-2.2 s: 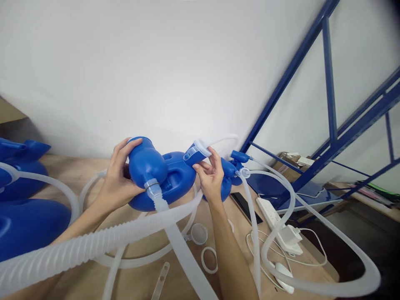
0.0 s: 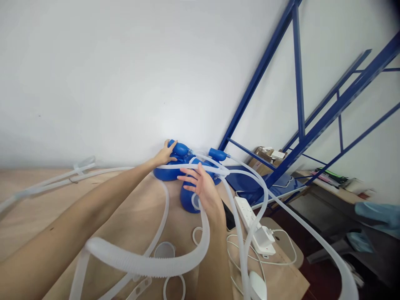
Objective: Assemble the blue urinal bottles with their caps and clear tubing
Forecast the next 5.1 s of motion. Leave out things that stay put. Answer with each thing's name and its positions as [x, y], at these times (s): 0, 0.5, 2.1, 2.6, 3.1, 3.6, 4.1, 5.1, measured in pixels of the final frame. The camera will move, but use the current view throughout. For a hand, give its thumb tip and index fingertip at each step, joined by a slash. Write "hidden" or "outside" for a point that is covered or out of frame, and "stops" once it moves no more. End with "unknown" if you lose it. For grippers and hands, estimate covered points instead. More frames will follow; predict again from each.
clear corrugated tube: [150, 267] [171, 196] [116, 245] stops
blue urinal bottle: outside outside hidden hidden outside [21, 269] [26, 266] [21, 269]
blue funnel with hook: outside outside hidden hidden [28, 210] [58, 210] stops
white plastic ring: [174, 288] [174, 288] [174, 288] [179, 279] [168, 280] [121, 215] [121, 215] [117, 215]
left hand: [180, 161]/[177, 141] [128, 172]/[138, 159] unknown
right hand: [197, 160]/[184, 169] [162, 217]/[161, 204] [166, 295]/[171, 262] [168, 294]/[170, 271] [169, 297]/[167, 271] [118, 228]/[112, 200] [113, 232]/[112, 200] [114, 203]/[116, 188]

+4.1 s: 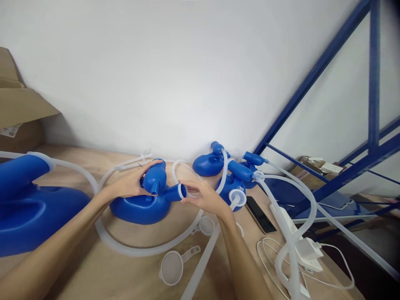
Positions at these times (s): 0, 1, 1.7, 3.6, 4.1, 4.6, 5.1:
blue urinal bottle: [141, 207] [138, 208] [134, 210] [122, 221] [127, 221] [125, 223] [123, 221]
blue funnel with hook: [155, 178] [154, 178] [151, 179] [142, 167] [146, 172] stops
white plastic ring: [239, 230] [239, 230] [239, 230] hidden hidden [231, 234] [191, 179]
small clear cap with tab: [207, 225] [207, 225] hidden hidden hidden [172, 225] [172, 225]
left hand: [155, 194]/[162, 161] [156, 193]/[161, 161] [157, 193]/[164, 162] [144, 152]/[144, 154] [147, 155]/[150, 156] [148, 155]/[152, 156] [147, 157]/[153, 152]
right hand: [179, 202]/[175, 180] [185, 181]/[177, 172] [179, 165]/[170, 169] [213, 261]/[211, 233] unknown

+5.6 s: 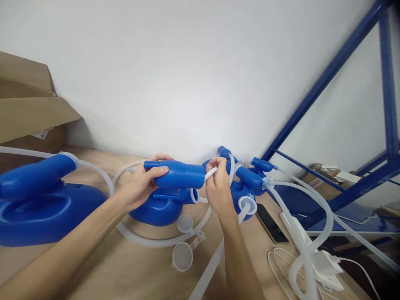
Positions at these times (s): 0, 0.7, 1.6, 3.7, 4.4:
blue urinal bottle: [156, 208] [161, 211] [158, 213] [155, 206] [168, 219]
blue funnel with hook: [177, 175] [181, 176] [185, 183] [169, 170] [189, 189]
white plastic ring: [211, 173] [210, 179] [215, 184] hidden hidden
small clear cap with tab: [185, 223] [185, 223] [185, 223] [184, 224] [221, 192]
left hand: [170, 166]/[170, 159] [173, 168]/[172, 160] [178, 198]/[180, 168] [169, 166]/[165, 160] [183, 201]/[183, 172]
right hand: [207, 167]/[207, 165] [225, 163]/[203, 146] [216, 166]/[195, 154] [193, 243]/[189, 229] [223, 164]/[206, 178]

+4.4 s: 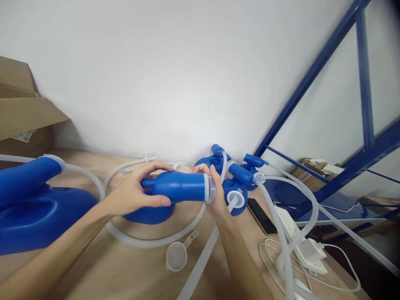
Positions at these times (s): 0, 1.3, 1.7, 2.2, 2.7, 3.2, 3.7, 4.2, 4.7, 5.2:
blue funnel with hook: [179, 187] [179, 202] [174, 190] [174, 189] [173, 191] [170, 190] [169, 188] [174, 208] [174, 202] [149, 160]
small clear cap with tab: [210, 188] [220, 199] hidden hidden hidden hidden hidden [201, 210] [201, 203] [171, 146]
left hand: [172, 198]/[173, 170] [169, 206]/[198, 212] [164, 192]/[187, 189] [163, 191]/[187, 191] [161, 194]/[186, 194] [162, 192]/[184, 192] [161, 189]/[182, 187] [166, 203]/[183, 198] [167, 199]/[183, 193] [154, 160]/[147, 152]
right hand: [211, 161]/[196, 175] [218, 178]/[200, 157] [197, 174]/[196, 157] [190, 175]/[193, 174] [190, 176]/[189, 170] [190, 178]/[183, 171] [189, 175]/[181, 169] [191, 192]/[193, 183] [189, 180]/[188, 176] [182, 186]/[181, 168]

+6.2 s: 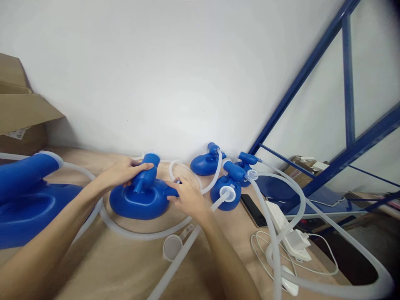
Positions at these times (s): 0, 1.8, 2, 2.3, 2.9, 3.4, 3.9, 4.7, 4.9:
blue urinal bottle: [140, 200] [144, 190] [144, 190] [144, 190] [144, 190] [144, 190] [143, 193] stops
blue funnel with hook: [146, 173] [148, 161] [148, 161] [148, 161] [148, 161] [149, 161] [147, 166] stops
clear corrugated tube with cap: [145, 237] [147, 178] [149, 192] [151, 276] [216, 242] [225, 251] [208, 254] [192, 244] [192, 245]
left hand: [156, 164]/[141, 178] [91, 136]/[95, 135] [58, 110]/[74, 116] [148, 167]/[150, 156] [159, 160]/[153, 139] [145, 169]/[141, 148] [147, 189]/[151, 167] [150, 192]/[150, 169] [149, 193]/[148, 170]
right hand: [168, 195]/[164, 182] [230, 178]/[221, 176] [224, 182]/[216, 184] [206, 182]/[198, 164] [202, 176]/[204, 161] [187, 190]/[186, 173] [183, 183]/[180, 175] [167, 185]/[176, 169] [167, 184]/[176, 172]

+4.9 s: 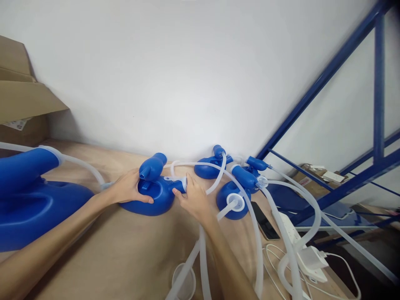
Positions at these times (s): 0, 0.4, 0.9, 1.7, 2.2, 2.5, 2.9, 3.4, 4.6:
blue urinal bottle: [148, 197] [145, 199] [144, 197] [143, 200] [141, 199] [142, 199] [142, 199] [140, 200] [145, 203]
clear corrugated tube with cap: [204, 267] [197, 273] [195, 270] [207, 273] [207, 275] [207, 273] [206, 272] [213, 274] [228, 255]
left hand: [154, 196]/[153, 171] [154, 198]/[150, 174] [156, 196]/[150, 174] [156, 197]/[150, 173] [157, 197]/[150, 173] [156, 197]/[150, 174] [156, 197]/[151, 173] [156, 196]/[150, 175] [149, 203]/[151, 175]
right hand: [174, 188]/[182, 175] [168, 188]/[181, 172] [171, 183]/[180, 176] [173, 176]/[175, 177] [171, 177]/[170, 181] [170, 181]/[173, 183] [172, 180]/[173, 182] [172, 180]/[169, 181] [186, 197]/[179, 184]

